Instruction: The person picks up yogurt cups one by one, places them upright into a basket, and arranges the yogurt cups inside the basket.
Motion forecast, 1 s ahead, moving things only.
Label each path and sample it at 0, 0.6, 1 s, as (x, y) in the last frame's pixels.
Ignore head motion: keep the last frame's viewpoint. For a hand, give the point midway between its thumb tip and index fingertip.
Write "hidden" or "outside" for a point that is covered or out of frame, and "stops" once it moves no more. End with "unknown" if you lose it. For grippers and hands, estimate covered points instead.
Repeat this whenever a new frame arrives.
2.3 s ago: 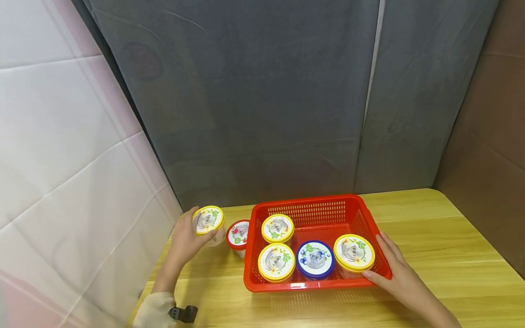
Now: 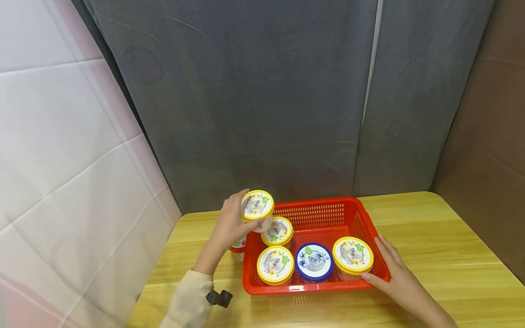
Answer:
yogurt cup with yellow lid: (258, 209) (271, 207) (281, 206)
left hand: (244, 205) (258, 203) (269, 202)

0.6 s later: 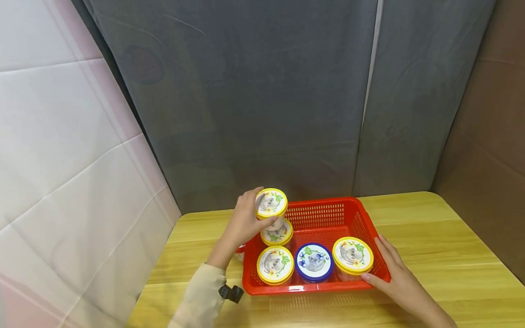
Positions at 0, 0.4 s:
left hand: (258, 203) (269, 202)

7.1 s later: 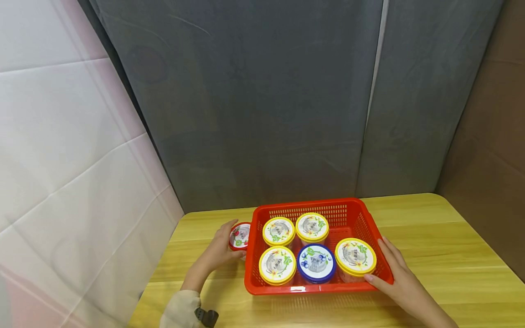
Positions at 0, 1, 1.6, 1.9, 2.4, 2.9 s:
yogurt cup with red lid: (240, 239) (231, 240) (225, 229) (227, 224) (242, 216) (271, 210)
left hand: (232, 235) (219, 234) (212, 223) (213, 219) (228, 212) (257, 207)

